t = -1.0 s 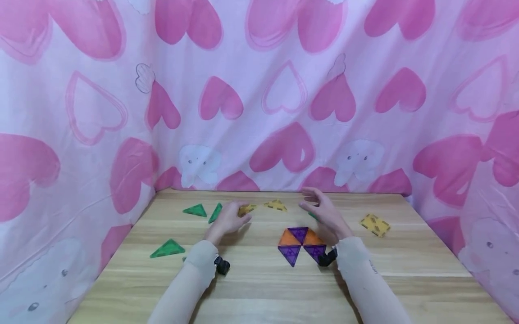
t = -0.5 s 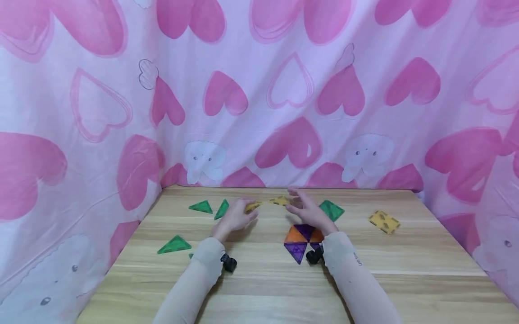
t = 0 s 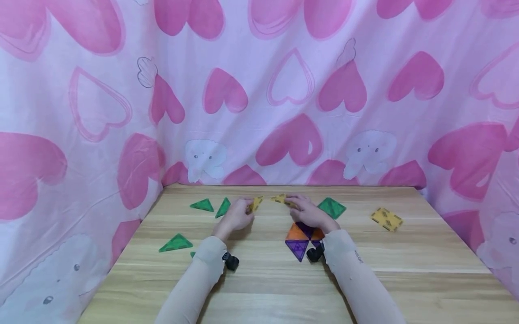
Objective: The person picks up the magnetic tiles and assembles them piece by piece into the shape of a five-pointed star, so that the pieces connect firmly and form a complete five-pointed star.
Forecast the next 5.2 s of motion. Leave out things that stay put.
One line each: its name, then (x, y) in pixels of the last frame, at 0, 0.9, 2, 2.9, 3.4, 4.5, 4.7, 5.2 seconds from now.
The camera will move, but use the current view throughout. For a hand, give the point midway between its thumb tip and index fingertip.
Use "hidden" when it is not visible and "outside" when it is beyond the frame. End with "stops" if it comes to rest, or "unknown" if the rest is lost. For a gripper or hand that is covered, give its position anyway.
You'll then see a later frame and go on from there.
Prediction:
yellow patterned triangle tile: (256, 203) (258, 207) (275, 206) stops
left hand: (254, 208) (259, 208) (275, 211) (274, 211) (256, 205) (211, 209) stops
right hand: (289, 205) (292, 204) (285, 210) (285, 209) (285, 209) (276, 198) (260, 200) (232, 212)

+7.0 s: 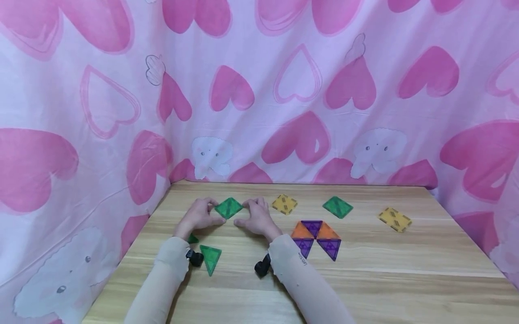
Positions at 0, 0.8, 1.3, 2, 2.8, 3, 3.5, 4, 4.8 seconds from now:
green triangle tile: (193, 238) (193, 238) (193, 238) (193, 238) (184, 244) (185, 247) (192, 251) (198, 251) (206, 250)
green triangle tile: (211, 257) (211, 257) (211, 257) (211, 257) (213, 257) (217, 254) stops
left hand: (221, 213) (220, 214) (221, 213) (190, 227) (180, 241) (180, 246) (192, 254) (199, 254) (201, 255)
right hand: (239, 214) (239, 215) (240, 213) (228, 230) (209, 263) (213, 259) (215, 252) stops

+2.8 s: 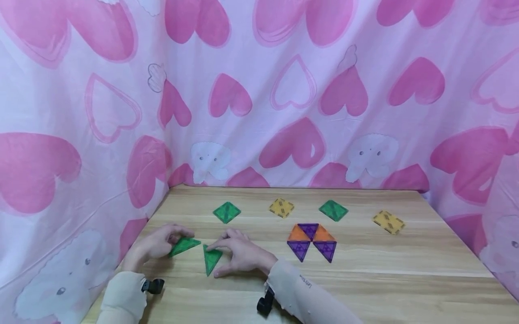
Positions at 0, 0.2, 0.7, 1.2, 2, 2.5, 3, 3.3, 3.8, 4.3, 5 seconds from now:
green triangle tile: (184, 245) (185, 248) (191, 251) (197, 251) (204, 251) stops
purple and orange tile assembly: (312, 241) (312, 241) (312, 241) (312, 241) (312, 241) (312, 241) (312, 241) (312, 241) (311, 241) (307, 241) (299, 245)
left hand: (179, 243) (179, 248) (191, 256) (197, 256) (200, 257) (199, 256) (199, 256) (200, 256) (198, 254) (242, 232) (284, 245)
right hand: (208, 265) (211, 261) (214, 254) (213, 253) (213, 253) (233, 239) (296, 218) (316, 225) (318, 240) (311, 238) (307, 242)

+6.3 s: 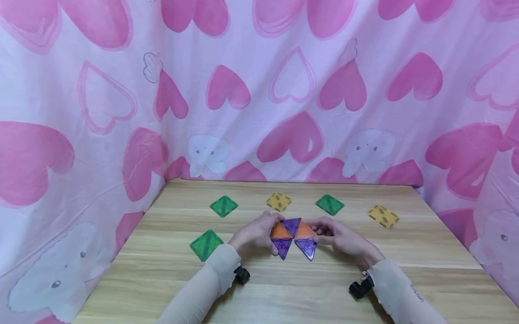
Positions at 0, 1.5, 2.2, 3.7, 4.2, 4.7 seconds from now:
left hand: (282, 238) (285, 237) (287, 233) stops

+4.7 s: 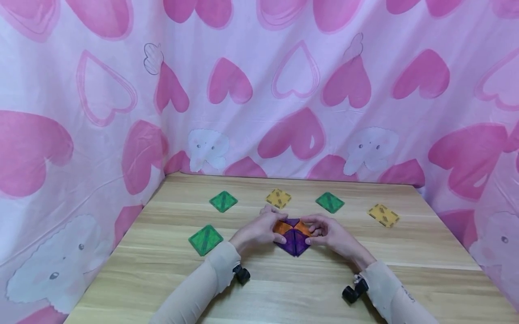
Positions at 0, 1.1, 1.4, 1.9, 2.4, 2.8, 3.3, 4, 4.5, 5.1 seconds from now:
yellow patterned two-tile square: (384, 215) (384, 215) (384, 215) (384, 215) (380, 215) (369, 221) (351, 229) (336, 232) (333, 231) (331, 230)
left hand: (288, 228) (286, 234) (285, 234) (285, 234) (285, 234) (282, 235) (288, 226) (305, 224) (318, 224) (310, 230)
right hand: (305, 232) (314, 220) (347, 204) (392, 204) (388, 217) (379, 223) (360, 227) (347, 229) (346, 229) (344, 231)

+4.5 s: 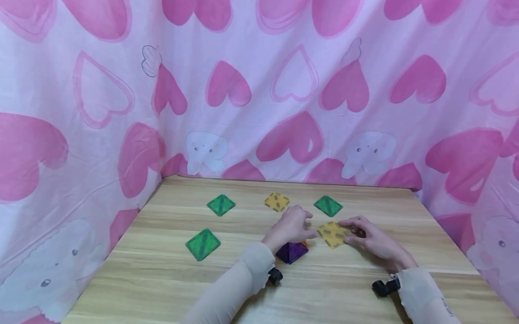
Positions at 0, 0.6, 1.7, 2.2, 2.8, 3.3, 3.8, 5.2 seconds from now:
yellow patterned two-tile square: (332, 235) (331, 234) (330, 234) (329, 231) (329, 231) (330, 231) (327, 233) (316, 239)
left hand: (317, 227) (309, 234) (317, 234) (315, 233) (319, 225) (319, 224) (290, 235) (297, 237)
right hand: (345, 233) (342, 235) (342, 236) (341, 232) (341, 232) (342, 229) (339, 230) (338, 217)

